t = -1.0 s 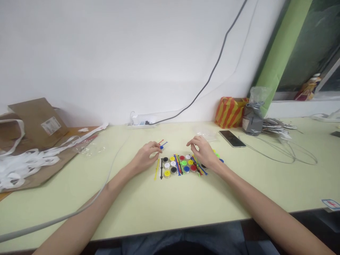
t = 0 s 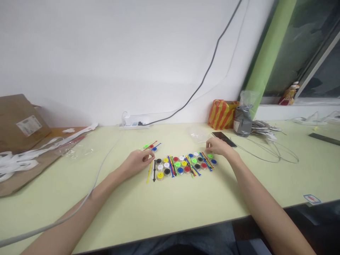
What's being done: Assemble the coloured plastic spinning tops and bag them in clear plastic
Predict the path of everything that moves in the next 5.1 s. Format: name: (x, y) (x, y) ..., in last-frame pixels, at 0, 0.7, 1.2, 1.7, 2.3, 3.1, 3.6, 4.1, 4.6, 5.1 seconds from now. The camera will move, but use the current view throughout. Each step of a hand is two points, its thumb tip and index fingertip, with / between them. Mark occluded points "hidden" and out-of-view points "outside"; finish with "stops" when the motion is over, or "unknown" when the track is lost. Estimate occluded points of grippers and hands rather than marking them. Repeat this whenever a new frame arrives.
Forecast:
black plastic disc: (159, 161) (159, 161) (159, 161) (159, 161) (157, 147) (145, 144) (140, 142) (142, 142) (146, 143) (146, 144)
black plastic arrow: (155, 171) (155, 171) (155, 171) (155, 171) (155, 171) (155, 171) (155, 171) (154, 173) (151, 138) (174, 149)
left hand: (154, 157)/(153, 160) (154, 157)/(154, 160) (153, 157)/(154, 160) (150, 160)/(151, 163) (147, 145)/(151, 144) (147, 144)/(145, 143) (140, 139)/(140, 143) (141, 140)/(141, 143) (146, 142)/(147, 142) (147, 143)/(146, 143)
right hand: (207, 152)/(208, 151) (206, 153)/(208, 153) (206, 147)/(207, 150) (174, 153)/(173, 154) (157, 146)/(158, 148) (154, 166)/(152, 167) (152, 169)/(150, 170) (157, 170)/(154, 170) (153, 140)/(154, 140) (168, 146)/(165, 146)

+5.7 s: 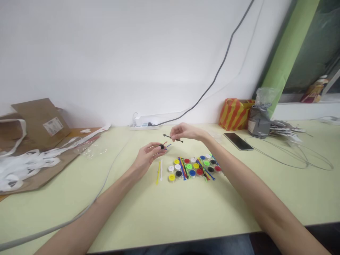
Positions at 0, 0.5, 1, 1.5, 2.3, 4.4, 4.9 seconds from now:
black plastic disc: (162, 147) (161, 146) (162, 147) (162, 147) (169, 150) (170, 152) (170, 152)
black plastic arrow: (173, 138) (162, 144) (162, 147) (163, 146) (167, 149) (172, 150) (172, 150)
white plastic disc: (171, 169) (171, 169) (171, 169) (171, 169) (171, 169) (172, 168) (166, 157)
left hand: (162, 147)/(162, 146) (162, 148)/(162, 144) (164, 149)/(163, 145) (163, 148)/(164, 146) (168, 151)/(167, 147) (174, 171)/(173, 169) (166, 158)/(166, 156)
right hand: (173, 141)/(172, 141) (164, 147)/(163, 145) (165, 150)/(167, 148) (165, 148)/(167, 147) (170, 150)/(169, 148) unknown

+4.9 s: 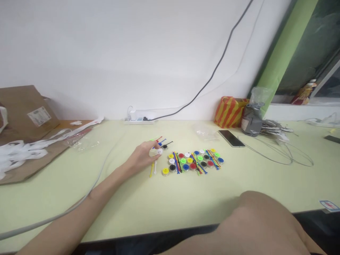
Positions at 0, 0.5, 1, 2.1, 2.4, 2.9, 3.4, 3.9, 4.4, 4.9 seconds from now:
white plastic disc: (160, 152) (150, 144) (146, 142) (151, 141) (149, 141) (149, 142) (151, 142) stops
white plastic arrow: (155, 168) (155, 168) (155, 168) (148, 139) (148, 140) (148, 139) (149, 142) (152, 140) (152, 141) (153, 143)
left hand: (159, 153)/(160, 150) (152, 148)/(154, 145) (150, 144)/(148, 142) (159, 142)/(157, 143) (156, 141)/(154, 142) (155, 141)/(155, 142) (156, 142)/(155, 142) (157, 142)/(155, 142) (158, 143)/(157, 141) (154, 139)/(159, 141)

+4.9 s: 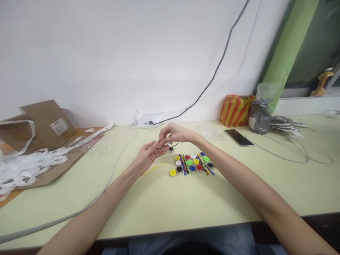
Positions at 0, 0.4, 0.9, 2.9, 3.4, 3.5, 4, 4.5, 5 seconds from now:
white plastic disc: (159, 146) (160, 146) (162, 146) (177, 149) stops
white plastic arrow: (160, 145) (162, 144) (163, 143) (178, 148) stops
yellow plastic disc: (173, 173) (173, 173) (173, 173) (173, 173) (173, 173) (173, 173) (173, 173) (169, 167) (166, 164)
right hand: (161, 145)/(162, 145) (164, 145)/(161, 138) (168, 141)/(166, 143) unknown

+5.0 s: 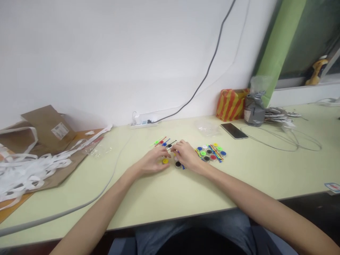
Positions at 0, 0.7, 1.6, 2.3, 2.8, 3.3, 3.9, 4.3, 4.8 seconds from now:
yellow plastic disc: (165, 161) (156, 143) (166, 148) (174, 153) (173, 151) (172, 152) (172, 152) (161, 146) (157, 149)
yellow plastic arrow: (153, 169) (151, 172) (168, 151) (172, 155) (173, 153) (172, 153) (173, 153) (160, 148) (157, 153)
left hand: (168, 164)/(171, 162) (159, 144)/(161, 143) (169, 152)/(165, 150) (175, 156)/(174, 154) (172, 155)/(171, 153) (172, 154)/(171, 152) (171, 154)/(171, 151) (161, 148)/(163, 144) (161, 149)/(161, 149)
right hand: (175, 152)/(171, 154) (161, 171)/(157, 172) (172, 152)/(172, 154) (172, 150)/(173, 150) (173, 149)/(171, 151) (174, 151)/(171, 151) (172, 149)/(171, 149) (184, 142)/(178, 142) (187, 140)/(181, 143)

